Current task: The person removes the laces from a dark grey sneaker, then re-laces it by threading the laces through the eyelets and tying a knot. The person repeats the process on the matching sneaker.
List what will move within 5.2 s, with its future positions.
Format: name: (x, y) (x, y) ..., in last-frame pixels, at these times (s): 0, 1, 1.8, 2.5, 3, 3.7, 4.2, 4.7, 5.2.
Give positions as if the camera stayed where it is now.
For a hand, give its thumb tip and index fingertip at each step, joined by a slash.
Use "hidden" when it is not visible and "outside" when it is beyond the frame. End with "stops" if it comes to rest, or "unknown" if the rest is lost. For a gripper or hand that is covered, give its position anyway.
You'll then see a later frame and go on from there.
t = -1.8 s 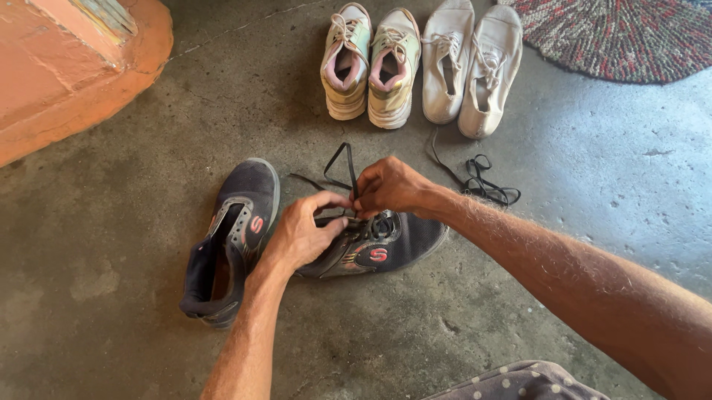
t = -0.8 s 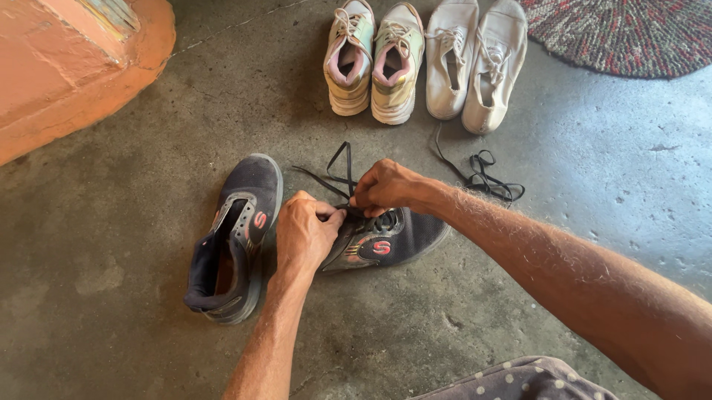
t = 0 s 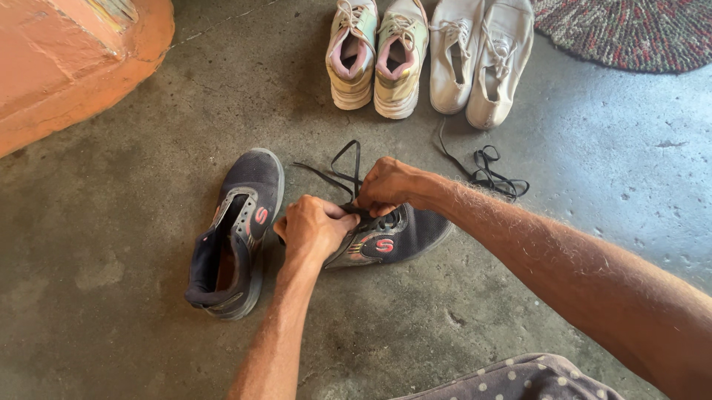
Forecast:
dark grey sneaker: (374, 238) (375, 240) (359, 220) (359, 219) (355, 226) stops
black shoelace: (355, 202) (359, 204) (347, 191) (346, 198) (352, 198) (342, 199) (342, 194) (351, 205) (351, 210)
left hand: (356, 218)/(347, 218) (353, 218)/(345, 219) (341, 209)/(335, 211) (350, 235)/(341, 236) (341, 212)/(332, 212) (325, 192)/(316, 195) (338, 225)/(334, 212) (338, 227)/(335, 215) (343, 231)/(335, 220)
right hand: (359, 205)/(364, 207) (368, 236)/(370, 202) (379, 243)/(373, 162) (395, 248)/(384, 172) (388, 193)/(359, 161) (337, 191)/(333, 185) (357, 213)/(356, 211) (348, 197)/(342, 190) (351, 200)/(346, 201)

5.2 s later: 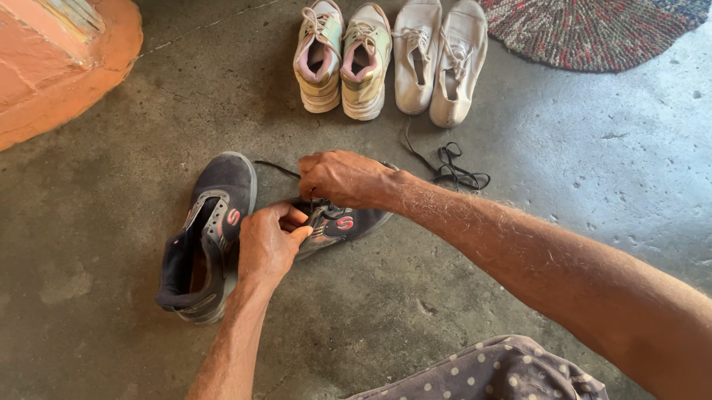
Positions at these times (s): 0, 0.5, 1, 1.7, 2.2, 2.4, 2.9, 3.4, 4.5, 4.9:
dark grey sneaker: (320, 227) (322, 224) (323, 225) (322, 225) (328, 206) (323, 207) (318, 206) stops
black shoelace: (317, 208) (316, 210) (317, 211) (318, 211) (315, 193) (307, 192) (317, 200) (308, 203) (315, 207) (313, 201)
left hand: (310, 230)/(301, 218) (309, 229)/(305, 216) (311, 227)/(307, 212) (309, 225)/(295, 201) (304, 222)/(295, 201) (300, 223)/(291, 204) (295, 218)/(291, 206) (298, 221)/(290, 206) (301, 219)/(290, 198) (302, 220)/(292, 199)
right hand: (316, 198)/(311, 199) (302, 203)/(307, 203) (316, 202)/(312, 204) (321, 199)/(302, 200) (317, 224)/(327, 216) (308, 227)/(313, 220) (340, 265)/(356, 256) (304, 232)/(335, 240) (312, 237)/(330, 238) (314, 221)/(317, 221)

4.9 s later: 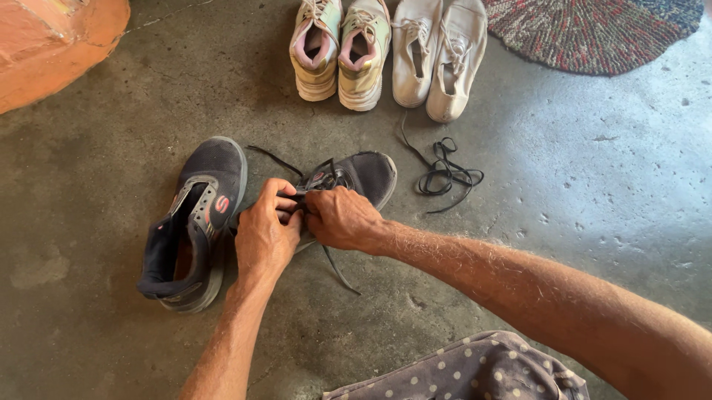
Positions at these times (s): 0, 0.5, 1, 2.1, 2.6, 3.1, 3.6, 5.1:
black shoelace: (311, 194) (309, 205) (319, 220) (310, 216) (306, 215) (306, 204) (301, 206) (302, 200)
left hand: (299, 213)/(290, 191) (298, 212)/(287, 196) (297, 209)/(285, 195) (298, 211)/(286, 199) (294, 204)/(281, 192) (295, 206)/(285, 192) (290, 207)/(277, 194) (290, 209)/(275, 194)
right hand: (311, 215)/(314, 215) (329, 253)/(344, 252) (353, 270)/(385, 262) (327, 256)/(336, 261) (317, 226)/(331, 221) (307, 214)/(306, 213) (313, 237)/(320, 239) (311, 225)/(306, 224)

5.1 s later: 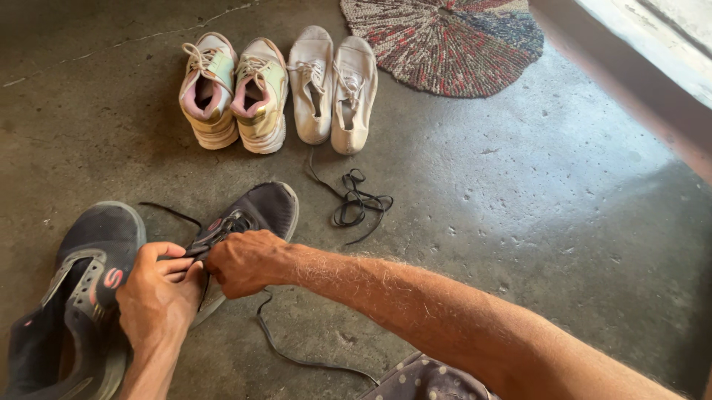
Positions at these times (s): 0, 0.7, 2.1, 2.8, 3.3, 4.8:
dark grey sneaker: (220, 247) (223, 258) (234, 262) (236, 276) stops
black shoelace: (211, 253) (234, 264) (215, 242) (232, 243) (207, 224) (207, 244)
left hand: (199, 266)/(179, 253) (196, 243)/(195, 245) (206, 250)/(199, 242) (224, 258)/(222, 237) (197, 231)/(201, 211) (124, 199)/(129, 185)
right hand: (224, 280)/(221, 278) (258, 288)/(253, 288) (223, 242)/(238, 237) (242, 256)/(248, 262) (179, 190)/(198, 189) (196, 206)/(197, 222)

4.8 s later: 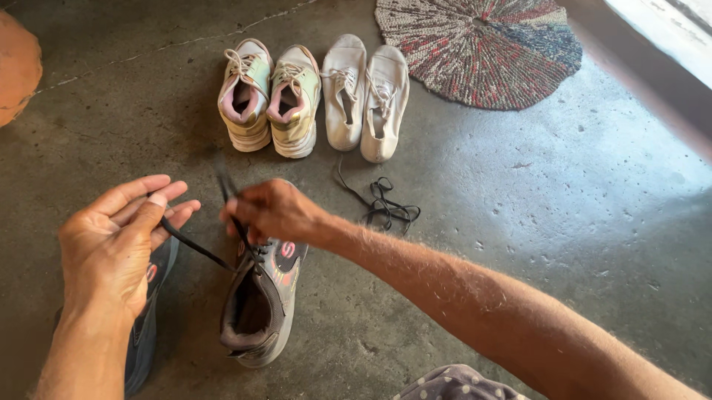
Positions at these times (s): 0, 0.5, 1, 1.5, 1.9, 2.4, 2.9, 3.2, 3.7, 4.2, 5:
black shoelace: (236, 244) (209, 222) (228, 257) (228, 251) (249, 237) (243, 244) (237, 226) (237, 237) (247, 257) (253, 251) (255, 256)
left hand: (163, 199)/(167, 184) (202, 192)/(215, 191) (162, 210)/(159, 181) (188, 198)/(185, 180) (241, 262)/(245, 252) (230, 237)/(244, 253) (137, 200)/(137, 196) (126, 223)/(121, 218) (210, 243)/(212, 273) (245, 244)/(247, 256) (252, 253)/(251, 250)
right hand: (227, 207)/(226, 222) (213, 152)/(222, 108) (239, 223)/(239, 229) (218, 262)/(226, 267) (241, 236)/(243, 241) (241, 244)/(243, 228) (252, 235)/(259, 224) (279, 242)/(288, 230) (281, 220)/(317, 255) (263, 252)/(264, 252) (267, 261)/(266, 257)

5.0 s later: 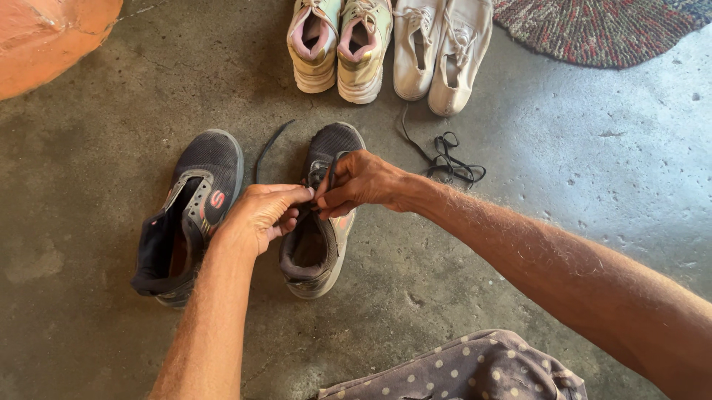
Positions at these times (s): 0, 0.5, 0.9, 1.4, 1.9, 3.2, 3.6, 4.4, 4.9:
black shoelace: (313, 198) (305, 195) (304, 196) (302, 185) (301, 181) (312, 172) (304, 177) (307, 183) (305, 186)
left hand: (309, 195)/(308, 193) (281, 176)/(278, 177) (273, 176)/(268, 176) (300, 177)/(303, 177) (291, 173)/(298, 172) (305, 189)/(303, 177) (304, 198)/(304, 192) (301, 197)/(300, 189) (297, 192)/(295, 185)
right hand: (324, 203)/(323, 199) (329, 215)/(331, 211) (333, 204)/(330, 206) (310, 189)/(316, 184) (309, 184)/(306, 184) (305, 188)/(306, 190) (308, 184)/(308, 186) (303, 189)/(320, 208) (318, 193)/(323, 189)

